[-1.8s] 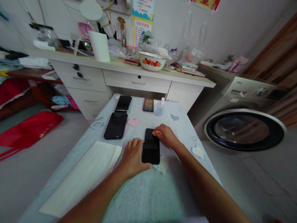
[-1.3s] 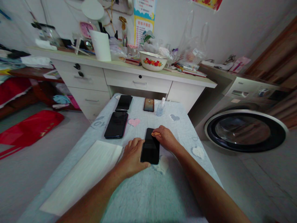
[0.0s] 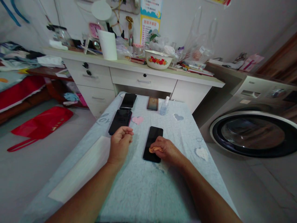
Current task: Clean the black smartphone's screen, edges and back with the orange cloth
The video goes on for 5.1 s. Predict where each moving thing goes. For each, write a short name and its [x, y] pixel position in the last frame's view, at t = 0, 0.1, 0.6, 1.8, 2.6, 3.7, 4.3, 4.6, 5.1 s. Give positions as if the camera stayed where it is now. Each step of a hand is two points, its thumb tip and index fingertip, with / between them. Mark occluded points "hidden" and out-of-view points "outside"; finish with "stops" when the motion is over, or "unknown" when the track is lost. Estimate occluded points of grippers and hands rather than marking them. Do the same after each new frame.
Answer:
small orange cloth: [155, 149] [156, 149] [156, 149] [156, 149] [159, 142] [155, 137] [152, 128] [150, 136] [146, 153]
left hand: [131, 137]/[132, 132] [130, 136]/[130, 131] [129, 135]/[129, 132] [122, 132]/[122, 130] [144, 135]/[150, 131] [143, 133]/[149, 128] [143, 133]/[148, 127] [141, 129]/[145, 124] [140, 127]/[145, 124]
right hand: [156, 151]/[149, 151] [156, 151]/[149, 151] [157, 151]/[150, 150] [157, 151]/[151, 150] [160, 142]/[156, 141] [156, 138]/[152, 137] [153, 127]/[150, 127] [151, 136]/[147, 137] [146, 153]/[143, 155]

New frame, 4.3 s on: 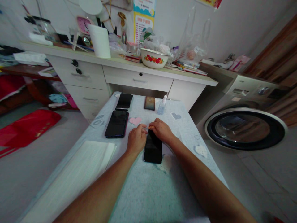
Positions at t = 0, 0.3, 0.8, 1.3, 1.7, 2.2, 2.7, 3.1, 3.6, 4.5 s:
small orange cloth: [151, 128] [149, 136] [147, 154] [149, 156] [150, 140] [150, 126] [157, 126] [152, 126] [162, 127] [163, 131]
left hand: [142, 134]/[147, 127] [140, 129]/[144, 125] [139, 128]/[144, 124] [140, 129]/[144, 125] [141, 129]/[145, 125] [144, 133]/[146, 125] [144, 133]/[148, 129] [144, 133]/[148, 130] [145, 135]/[148, 133] [148, 137]/[148, 134]
right hand: [152, 127]/[149, 128] [150, 136]/[147, 137] [147, 155]/[144, 157] [151, 156]/[145, 159] [152, 140]/[147, 140] [150, 126]/[148, 127] [158, 125]/[155, 126] [153, 124]/[150, 125] [163, 127]/[160, 127] [164, 131]/[163, 133]

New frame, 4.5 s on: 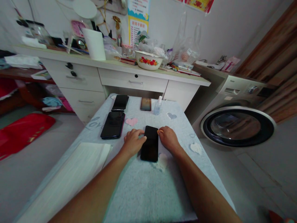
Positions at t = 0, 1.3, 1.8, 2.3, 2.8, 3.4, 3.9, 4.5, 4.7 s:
black smartphone with teal edges: [150, 144] [159, 143] [158, 139] [160, 136] stops
small orange cloth: [159, 131] [160, 129] [158, 133] [151, 138] [162, 129] [164, 128] [158, 131] [149, 139] [150, 138]
left hand: [144, 137]/[144, 134] [156, 158]/[157, 140] [150, 145]/[148, 142] [150, 143]/[146, 136] [149, 144]/[148, 140] [147, 143]/[146, 139] [148, 145]/[146, 141] [148, 143]/[145, 141] [147, 142]/[145, 140]
right hand: [159, 131]/[159, 133] [160, 129]/[155, 127] [160, 135]/[153, 133] [153, 140]/[146, 139] [164, 130]/[158, 128] [165, 129]/[159, 127] [158, 131]/[154, 130] [150, 141]/[144, 139] [152, 139]/[146, 138]

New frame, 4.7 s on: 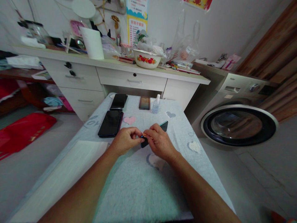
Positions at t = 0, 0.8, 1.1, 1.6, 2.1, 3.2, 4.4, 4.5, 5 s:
small orange cloth: [147, 136] [166, 125] [164, 125] [153, 131] [149, 135] [152, 133] [144, 137] [143, 137] [152, 133]
right hand: [148, 137]/[143, 136] [165, 123]/[162, 123] [164, 125]/[160, 124] [154, 133]/[149, 131] [150, 136]/[145, 134] [153, 134]/[147, 132] [146, 137]/[141, 138] [146, 138]/[141, 138] [153, 134]/[148, 132]

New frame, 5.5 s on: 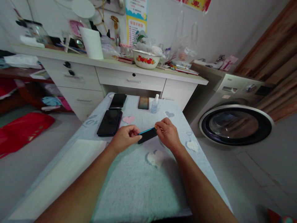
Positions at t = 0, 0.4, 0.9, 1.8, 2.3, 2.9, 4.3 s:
small orange cloth: [158, 128] [162, 125] [155, 128] [141, 135] [148, 133] [158, 127] [168, 121]
right hand: [158, 128]/[154, 126] [161, 125]/[159, 124] [155, 129]/[151, 128] [144, 136]/[139, 136] [150, 134]/[145, 133] [158, 127]/[155, 126] [168, 121]/[166, 121]

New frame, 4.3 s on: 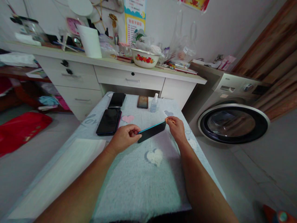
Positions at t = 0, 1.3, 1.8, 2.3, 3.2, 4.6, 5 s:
right hand: [167, 119]/[165, 120] [166, 120]/[165, 120] [167, 124]/[163, 124] [167, 123]/[164, 122] [162, 122]/[159, 121] [167, 120]/[164, 120] [163, 123]/[159, 122]

